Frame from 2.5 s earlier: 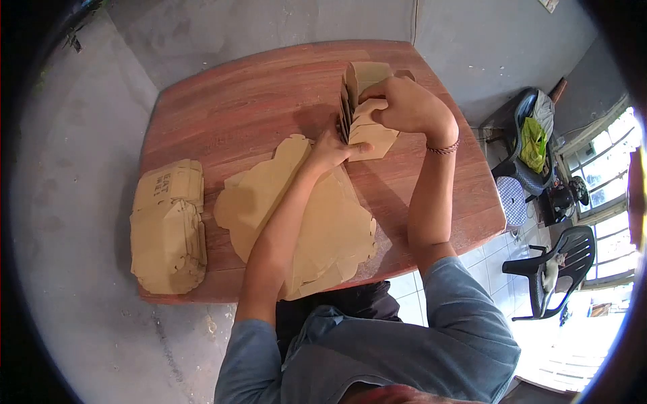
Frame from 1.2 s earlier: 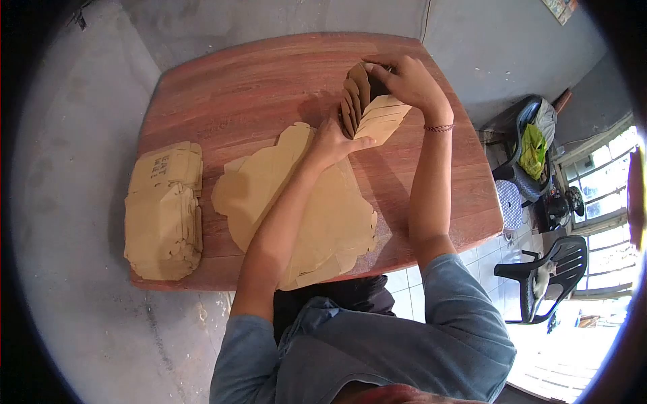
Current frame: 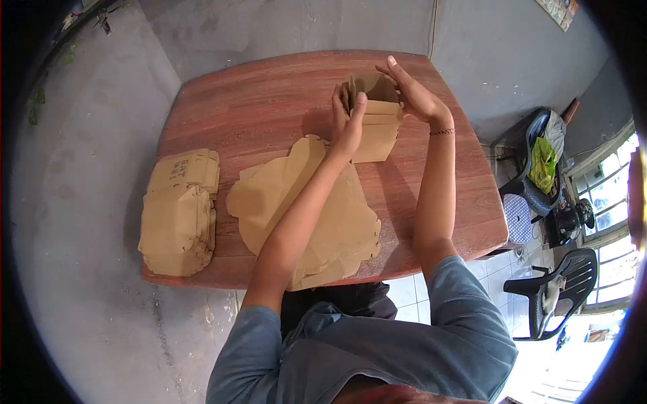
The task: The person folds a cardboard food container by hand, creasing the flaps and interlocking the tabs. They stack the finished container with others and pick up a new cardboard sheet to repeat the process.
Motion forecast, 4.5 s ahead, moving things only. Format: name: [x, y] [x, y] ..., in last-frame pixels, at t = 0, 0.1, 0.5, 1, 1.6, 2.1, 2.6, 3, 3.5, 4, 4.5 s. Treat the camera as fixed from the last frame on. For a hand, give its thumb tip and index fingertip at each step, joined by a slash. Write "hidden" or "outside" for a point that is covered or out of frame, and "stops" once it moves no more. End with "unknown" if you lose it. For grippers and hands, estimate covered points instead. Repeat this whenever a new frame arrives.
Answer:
die-cut brown cardboard container sheet: [313, 212] [313, 212] [313, 212] [313, 212] [313, 212] [313, 212] [313, 212] [313, 212] [313, 212] [309, 213] [287, 159]
left hand: [366, 97]/[339, 85] [355, 97]/[336, 87] [360, 104]/[341, 85] [361, 95]/[350, 74] [347, 88]/[335, 69] [303, 165]/[287, 151] [292, 167]/[282, 151] [292, 166]/[281, 150] [292, 165]/[281, 149] [290, 165]/[280, 149] [185, 155]/[196, 141]
right hand: [387, 61]/[383, 73] [388, 60]/[379, 75] [379, 68]/[387, 71] [375, 67]/[377, 74] [381, 65]/[384, 65] [305, 116]/[308, 113] [310, 148]/[310, 136] [303, 145]/[304, 134] [305, 159]/[299, 128] [307, 157]/[299, 142] [323, 85]/[325, 79]

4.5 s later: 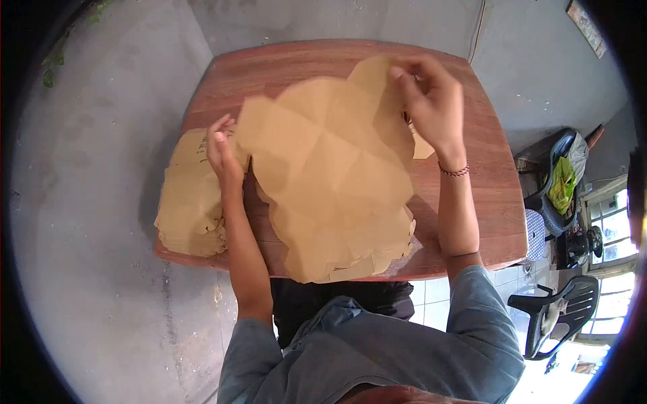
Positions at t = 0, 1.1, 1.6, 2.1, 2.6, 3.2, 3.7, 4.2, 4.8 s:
die-cut brown cardboard container sheet: [329, 146] [295, 132] [306, 126] [291, 117] [282, 105] [281, 109] [277, 107] [325, 132] [316, 122]
left hand: [222, 129]/[233, 116] [245, 131]/[276, 116] [230, 143]/[260, 119] [213, 145]/[239, 115] [239, 141]/[242, 119] [231, 144]/[232, 119] [225, 146]/[228, 119] [250, 142]/[263, 125] [275, 139]/[281, 122]
right hand: [392, 76]/[392, 70] [301, 229]/[282, 174] [312, 230]/[289, 165] [305, 178]/[300, 156] [309, 161]/[314, 151] [343, 135]/[317, 95] [344, 149]/[331, 86] [367, 118]/[353, 68] [360, 109]/[363, 94]

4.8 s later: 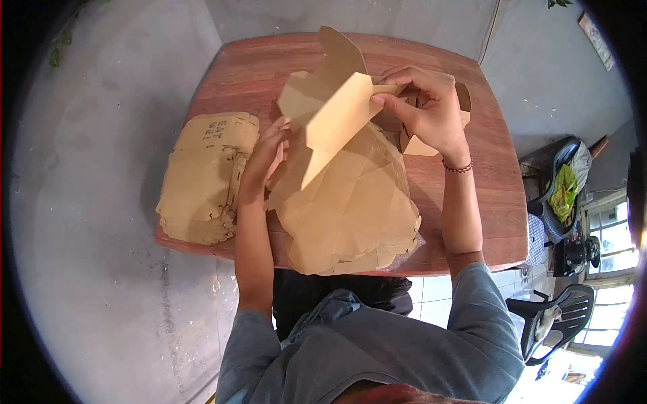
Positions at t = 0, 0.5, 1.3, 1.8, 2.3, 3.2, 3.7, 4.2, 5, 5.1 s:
die-cut brown cardboard container sheet: [326, 113] [315, 118] [304, 127] [299, 115] [293, 122] [294, 106] [303, 107] [313, 120] [316, 140] [317, 140]
left hand: [286, 127]/[293, 110] [256, 132]/[278, 121] [224, 160]/[275, 119] [248, 138]/[280, 110] [239, 120]/[280, 103] [291, 137]/[283, 105] [304, 129]/[298, 115] [316, 140]/[312, 125] [316, 157]/[302, 118] [318, 158]/[304, 118]
right hand: [377, 100]/[380, 86] [358, 107]/[361, 70] [321, 148]/[312, 115] [327, 145]/[309, 123] [327, 152]/[316, 136] [327, 134]/[307, 112] [322, 131]/[319, 80] [334, 117]/[329, 80] [330, 143]/[322, 129] [331, 146]/[326, 132]

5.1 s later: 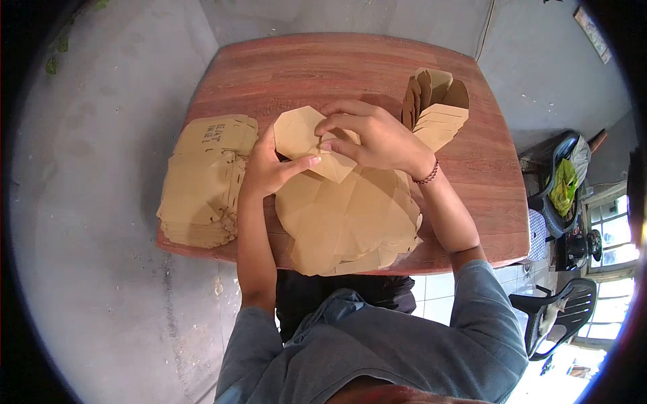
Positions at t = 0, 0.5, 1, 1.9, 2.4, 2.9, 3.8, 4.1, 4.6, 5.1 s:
die-cut brown cardboard container sheet: [315, 140] [320, 141] [299, 118] [286, 136] [290, 143] [300, 147] [306, 151] [305, 146] [330, 124] [335, 130]
left hand: [318, 159]/[302, 119] [323, 157]/[313, 122] [296, 130]/[276, 103] [224, 158]/[269, 117] [212, 174]/[279, 114] [244, 175]/[293, 124] [218, 198]/[296, 148] [248, 178]/[302, 124] [276, 184]/[295, 107] [259, 144]/[273, 125]
right hand: [330, 147]/[324, 133] [341, 145]/[338, 136] [317, 140]/[316, 99] [319, 167]/[305, 132] [325, 167]/[309, 139] [295, 191]/[302, 111] [304, 198]/[307, 117] [301, 191]/[304, 107] [318, 173]/[329, 86] [436, 64]/[378, 54]

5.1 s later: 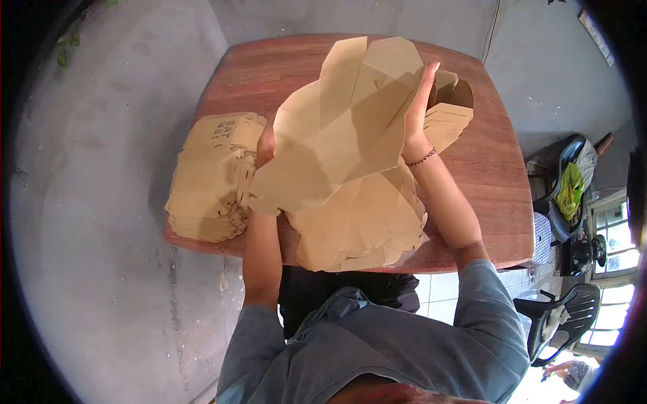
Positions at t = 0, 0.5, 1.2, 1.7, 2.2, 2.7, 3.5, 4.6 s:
die-cut brown cardboard container sheet: [342, 126] [337, 112] [308, 111] [334, 111] [328, 108] [321, 108] [317, 102] [304, 112]
left hand: [268, 139]/[282, 121] [298, 125]/[302, 120] [267, 121]/[271, 115] [299, 130]/[292, 110] [317, 139]/[316, 123] [320, 130]/[317, 114] [317, 135]/[312, 129] [267, 140]/[283, 116]
right hand: [440, 63]/[384, 54] [404, 76]/[353, 73] [347, 129]/[328, 106] [339, 134]/[346, 126] [339, 154]/[337, 142] [335, 131]/[347, 124] [345, 136]/[321, 89] [319, 154]/[314, 134]

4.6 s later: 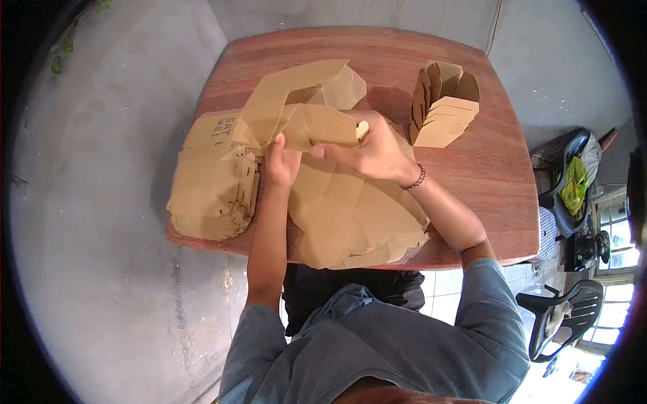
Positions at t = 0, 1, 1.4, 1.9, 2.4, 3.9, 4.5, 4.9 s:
die-cut brown cardboard container sheet: [303, 108] [317, 120] [306, 115] [294, 113] [323, 109] [334, 119] stops
left hand: [267, 137]/[283, 112] [262, 129]/[284, 106] [259, 126]/[280, 104] [244, 154]/[261, 123] [299, 131]/[269, 97] [319, 131]/[313, 108] stops
right hand: [320, 152]/[314, 131] [352, 134]/[308, 125] [323, 147]/[313, 102] [303, 169]/[298, 144] [347, 122]/[350, 118] [346, 130]/[350, 123] [338, 128]/[355, 129] [341, 131]/[358, 131]

